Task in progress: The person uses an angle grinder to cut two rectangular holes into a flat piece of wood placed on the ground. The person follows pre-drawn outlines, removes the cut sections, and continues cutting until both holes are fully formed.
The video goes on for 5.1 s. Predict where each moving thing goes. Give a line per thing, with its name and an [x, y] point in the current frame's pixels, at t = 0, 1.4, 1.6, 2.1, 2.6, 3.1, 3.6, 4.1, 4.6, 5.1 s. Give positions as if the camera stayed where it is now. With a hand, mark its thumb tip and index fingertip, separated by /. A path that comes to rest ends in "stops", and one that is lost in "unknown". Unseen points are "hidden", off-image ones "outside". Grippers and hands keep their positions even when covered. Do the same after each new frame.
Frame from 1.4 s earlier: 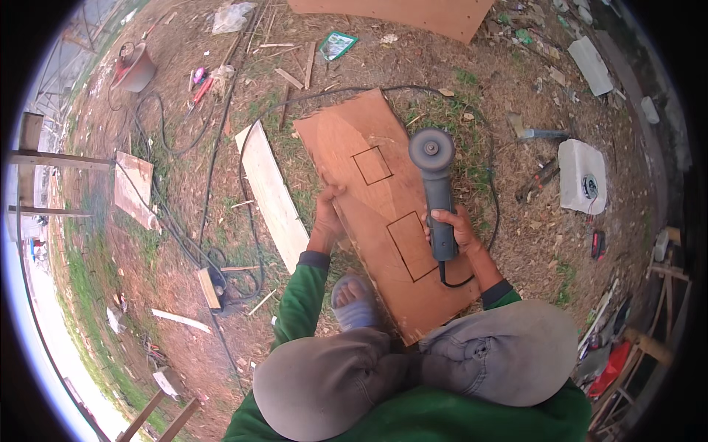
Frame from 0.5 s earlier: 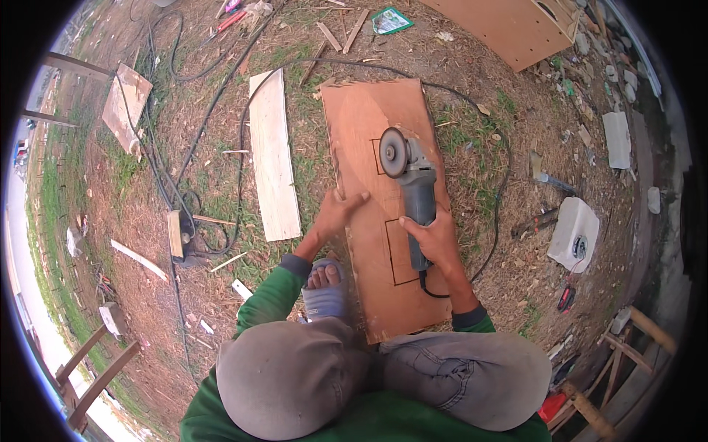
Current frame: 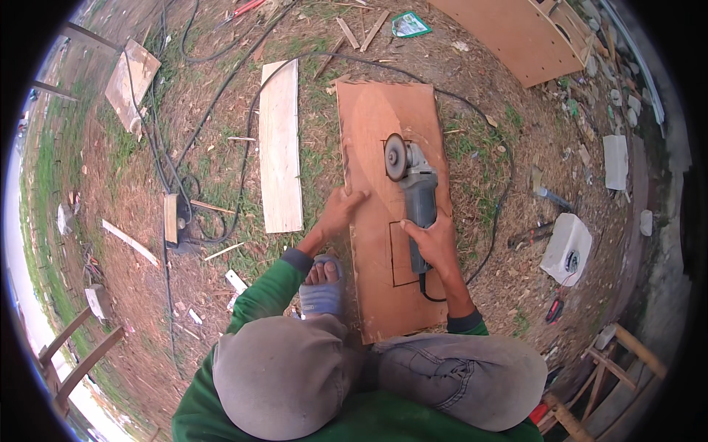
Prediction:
gray angle grinder: [417, 199] [436, 203] [434, 201] [469, 216] [478, 229] [469, 229] [454, 216] [470, 209] [416, 232] [409, 230]
brown plywood board with two rectangular outlines: [396, 201] [398, 199] [397, 199] [387, 199] [395, 201] [393, 203] [392, 203] [375, 167] [393, 211] [393, 211]
left hand: [365, 192]/[370, 199] [368, 177]/[372, 168] [370, 174]/[371, 164] [344, 187]/[338, 168] [348, 195]/[342, 171] [345, 197]/[344, 182] [348, 195]/[347, 184] [328, 167]/[325, 159] [363, 236]/[366, 233] [364, 238]/[368, 241]
right hand: [404, 221]/[420, 214] [421, 222]/[421, 219] [421, 220]/[423, 217] [450, 246]/[445, 233] [460, 261]/[456, 231] [448, 256]/[459, 235] [436, 245]/[450, 219] [448, 240]/[458, 223] [405, 258]/[418, 248] [397, 258]/[413, 244]

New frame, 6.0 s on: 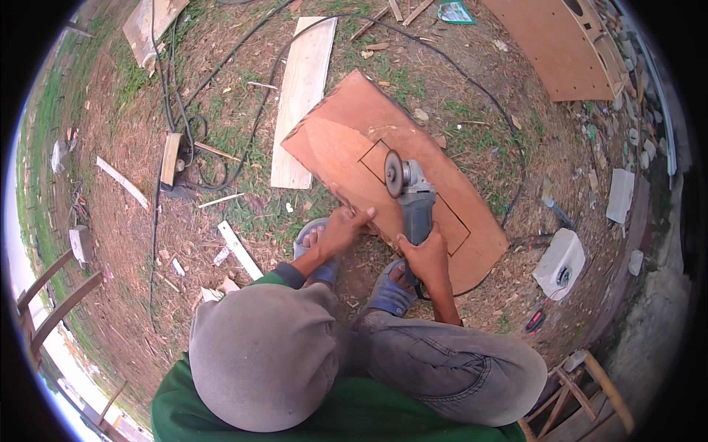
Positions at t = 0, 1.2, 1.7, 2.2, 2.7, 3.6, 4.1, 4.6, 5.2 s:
gray angle grinder: [416, 211] [417, 206] [415, 190] [413, 182] [411, 178] [415, 205] [415, 204] [414, 191] [414, 186]
right hand: [399, 237]/[424, 231] [403, 232]/[427, 224] [402, 220]/[427, 208] [399, 211]/[425, 200] [398, 205]/[423, 197] [400, 233]/[426, 223] [402, 234]/[426, 225] [401, 221]/[425, 211] [399, 215]/[423, 204]

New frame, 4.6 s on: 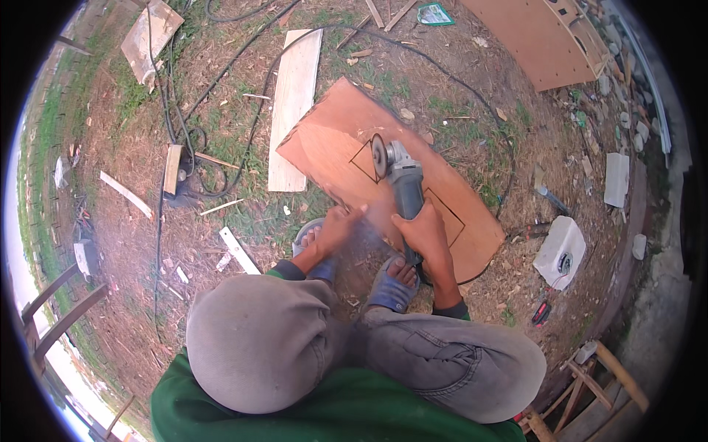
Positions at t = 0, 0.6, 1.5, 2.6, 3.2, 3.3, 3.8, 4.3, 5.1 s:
gray angle grinder: [406, 188] [405, 183] [399, 182] [432, 197] [439, 188] [441, 188] [443, 191] [440, 187] [431, 186]
brown plywood board with two rectangular outlines: [397, 185] [396, 183] [398, 185] [398, 183] [392, 170] [390, 170] [393, 169] [396, 175] [379, 179]
left hand: [363, 208]/[365, 221] [364, 208]/[369, 211] [362, 202]/[369, 207] [359, 196]/[367, 194] [340, 160]/[347, 155] [337, 157]/[348, 153] [335, 152]/[354, 150] [348, 170]/[354, 162] [311, 171]/[340, 162]
right hand: [395, 218]/[419, 207] [393, 212]/[416, 201] [388, 211]/[414, 199] [417, 217]/[420, 214] [432, 209]/[423, 203] [436, 209]/[424, 201] [438, 211]/[426, 202] [429, 208]/[428, 203] [422, 210]/[417, 203]

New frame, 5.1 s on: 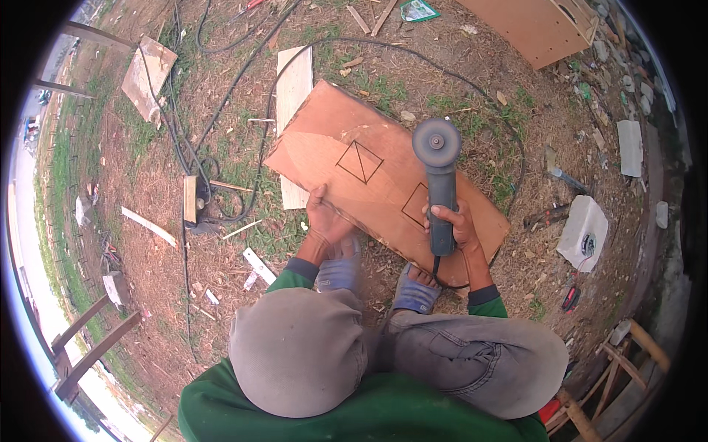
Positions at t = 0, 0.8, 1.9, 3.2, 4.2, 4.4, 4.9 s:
gray angle grinder: [441, 185] [416, 179] [451, 222] [419, 222] [416, 228] [416, 229] [449, 219]
brown plywood board with two rectangular outlines: [389, 185] [397, 173] [358, 204] stops
left hand: [322, 186]/[349, 173] [369, 199]/[372, 202] [361, 154]/[348, 156] [355, 170]/[347, 145] unknown
right hand: [435, 210]/[430, 203] [407, 204]/[417, 191] [440, 249]/[451, 232] [409, 251]/[427, 233] [407, 256]/[426, 244] [407, 257]/[425, 245] [431, 242]/[440, 234]

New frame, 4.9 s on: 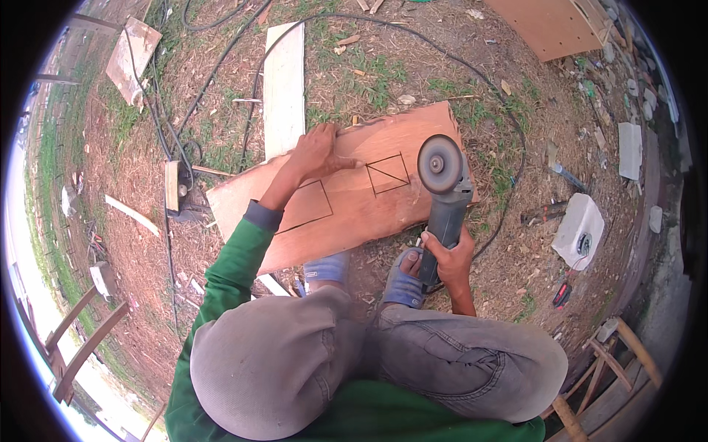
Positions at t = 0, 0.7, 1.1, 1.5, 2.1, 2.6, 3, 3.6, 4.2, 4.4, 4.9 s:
brown plywood board with two rectangular outlines: [347, 190] [349, 187] [346, 184] [346, 184] [404, 178] stops
left hand: [359, 169]/[336, 127] [361, 175]/[336, 122] [300, 210]/[272, 149] [299, 204]/[272, 151] [354, 174]/[329, 148] [349, 193]/[332, 143] stops

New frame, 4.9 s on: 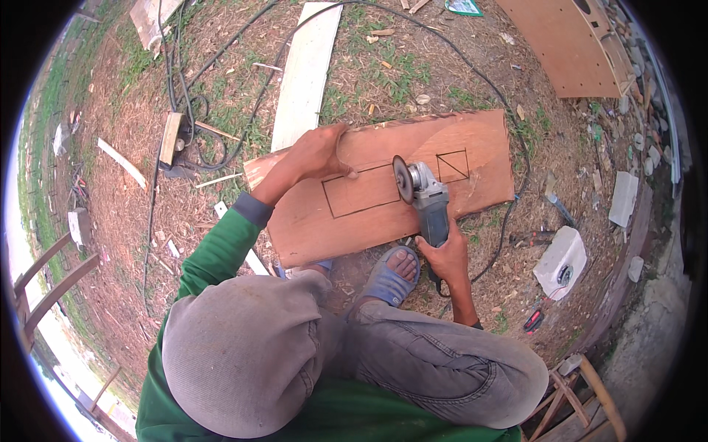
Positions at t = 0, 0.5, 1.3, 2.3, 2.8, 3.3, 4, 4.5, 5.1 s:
gray angle grinder: [430, 209] [430, 212] [429, 214] [429, 212] [455, 221] [438, 213] [421, 212] stops
brown plywood board with two rectangular outlines: [406, 177] [406, 178] [406, 177] [405, 177] [407, 165] [405, 134] stops
left hand: [351, 178]/[344, 130] [351, 178]/[342, 131] [350, 176]/[341, 135] [353, 176]/[343, 133] [354, 145]/[333, 136] [364, 182]/[348, 181] [356, 205]/[350, 199] [357, 205]/[353, 199] [360, 205]/[355, 197]
right hand: [418, 238]/[437, 223] [418, 241]/[436, 225] [418, 245]/[440, 226] [419, 244]/[441, 229] [432, 245]/[444, 233] [418, 239]/[433, 230] [404, 239]/[422, 232] stops

